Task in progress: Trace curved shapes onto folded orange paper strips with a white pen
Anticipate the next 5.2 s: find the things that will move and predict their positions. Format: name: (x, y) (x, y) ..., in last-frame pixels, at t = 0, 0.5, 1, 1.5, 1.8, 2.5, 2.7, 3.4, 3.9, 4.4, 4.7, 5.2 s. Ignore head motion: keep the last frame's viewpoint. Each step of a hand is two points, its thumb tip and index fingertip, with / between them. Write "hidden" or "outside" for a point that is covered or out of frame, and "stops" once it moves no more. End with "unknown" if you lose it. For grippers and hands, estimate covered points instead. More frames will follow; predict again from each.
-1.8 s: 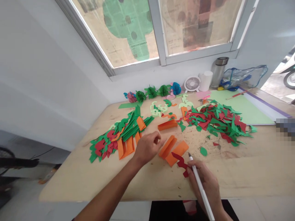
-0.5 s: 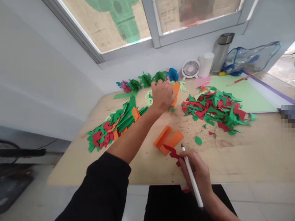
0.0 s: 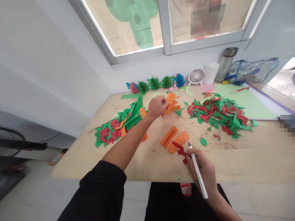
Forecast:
white pen: (198, 171) (197, 171) (197, 171) (201, 172) (200, 172) (203, 169) (205, 165) (220, 172) (197, 161) (193, 162) (197, 166) (191, 164)
red curved paper template: (181, 152) (183, 153) (183, 154) (184, 153) (184, 153) (183, 151) (184, 148) (193, 149) (179, 151) (175, 146) stops
folded orange paper strip: (178, 142) (178, 142) (178, 142) (178, 142) (178, 142) (178, 142) (180, 140) (175, 144) (168, 150) (171, 151) (168, 164) (173, 167)
folded orange paper strip: (170, 103) (176, 93) (170, 101) (162, 138) (159, 144) (163, 140) (160, 141) stops
left hand: (166, 103)/(166, 106) (170, 92)/(170, 96) (165, 101)/(165, 104) (167, 145)/(167, 149) (159, 141)/(161, 134) (174, 144)/(173, 141) (178, 145)/(174, 141) (171, 144)/(169, 149) (168, 154)/(168, 152) (169, 160)/(172, 153) (168, 166)/(169, 161) (170, 168)/(176, 166)
right hand: (188, 157)/(187, 155) (188, 157)/(186, 156) (189, 157)/(186, 155) (191, 156)/(190, 154) (191, 156)/(190, 154) (191, 154)/(191, 150) (191, 150)/(193, 148) (200, 151)/(203, 148) (187, 149)/(188, 146) (186, 154)/(185, 146) (182, 155)/(183, 145) (175, 151)/(178, 144)

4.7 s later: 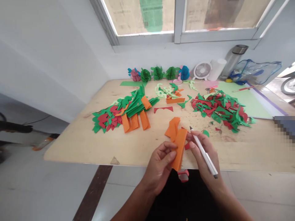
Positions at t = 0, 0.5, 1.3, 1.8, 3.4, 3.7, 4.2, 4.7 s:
white pen: (204, 153) (198, 151) (182, 143) (183, 141) hidden (193, 155) (198, 149) (189, 148)
red curved paper template: (188, 145) (188, 145) (188, 145) (188, 145) (188, 145) (188, 145) (185, 136) (184, 137)
folded orange paper strip: (179, 149) (182, 152) (178, 140) (177, 140) (175, 148) stops
folded orange paper strip: (173, 128) (173, 128) (172, 128) (170, 122) (167, 116) stops
folded orange paper strip: (172, 128) (172, 128) (172, 128) (175, 123) (172, 123) stops
left hand: (177, 152)/(176, 148) (179, 153)/(183, 152) (170, 148)/(174, 142) (168, 134)/(170, 133) (171, 156)/(173, 150) (171, 156)/(173, 147) (171, 156)/(173, 148) (171, 160)/(174, 151)
right hand: (190, 143)/(190, 134) (183, 139)/(185, 133) (183, 138)/(177, 131) (178, 135)/(176, 130) unknown

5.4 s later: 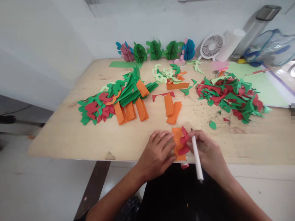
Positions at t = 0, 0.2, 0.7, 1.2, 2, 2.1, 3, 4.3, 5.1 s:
white pen: (197, 156) (186, 156) (188, 161) stops
red curved paper template: (184, 141) (179, 143) (178, 144) (177, 143) (177, 144) stops
left hand: (175, 155)/(177, 145) (175, 155)/(177, 142) (174, 155)/(177, 144) (174, 155)/(178, 142) (175, 154)/(177, 143) (174, 154)/(177, 144) (172, 149)/(176, 144) stops
right hand: (189, 141)/(188, 139) (186, 142)/(182, 140) (189, 146)/(183, 143) (188, 147)/(180, 144) (186, 148)/(179, 145) (185, 148)/(178, 145) (185, 148)/(179, 146) stops

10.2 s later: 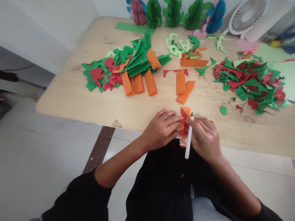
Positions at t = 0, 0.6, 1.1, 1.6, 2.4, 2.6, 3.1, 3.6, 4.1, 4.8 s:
white pen: (189, 136) (188, 137) (186, 136) (187, 137) (187, 137) (186, 137) (186, 137) (186, 137) (187, 137) (209, 114)
left hand: (179, 131)/(182, 125) (179, 131)/(182, 125) (180, 131)/(182, 125) (179, 128)/(182, 122) (181, 128)/(184, 120) (182, 128)/(185, 119) (182, 127)/(186, 119) (182, 126)/(186, 118) stops
right hand: (193, 128)/(185, 123) (191, 129)/(185, 123) (187, 129)/(185, 123) (188, 129)/(185, 124) (189, 129)/(185, 123) (189, 129)/(185, 123) (189, 129)/(185, 123) (190, 129)/(185, 123) (190, 129)/(185, 123) (189, 109)/(187, 110)

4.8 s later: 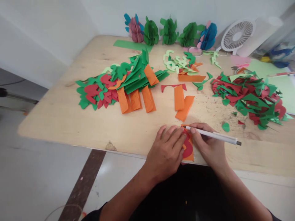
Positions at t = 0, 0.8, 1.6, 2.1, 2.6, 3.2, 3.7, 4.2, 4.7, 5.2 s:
white pen: (213, 135) (210, 133) (213, 141) (218, 152) (220, 158) (221, 160) (221, 159) (224, 160) (225, 168) (225, 172)
right hand: (191, 128)/(188, 129) (188, 128)/(186, 128) (192, 132)/(190, 133) (197, 139)/(195, 139) (199, 144)/(196, 144) (199, 145)/(197, 146) (198, 146)/(195, 148) (200, 148)/(197, 149) (202, 152)/(199, 154) (204, 154)/(201, 156)

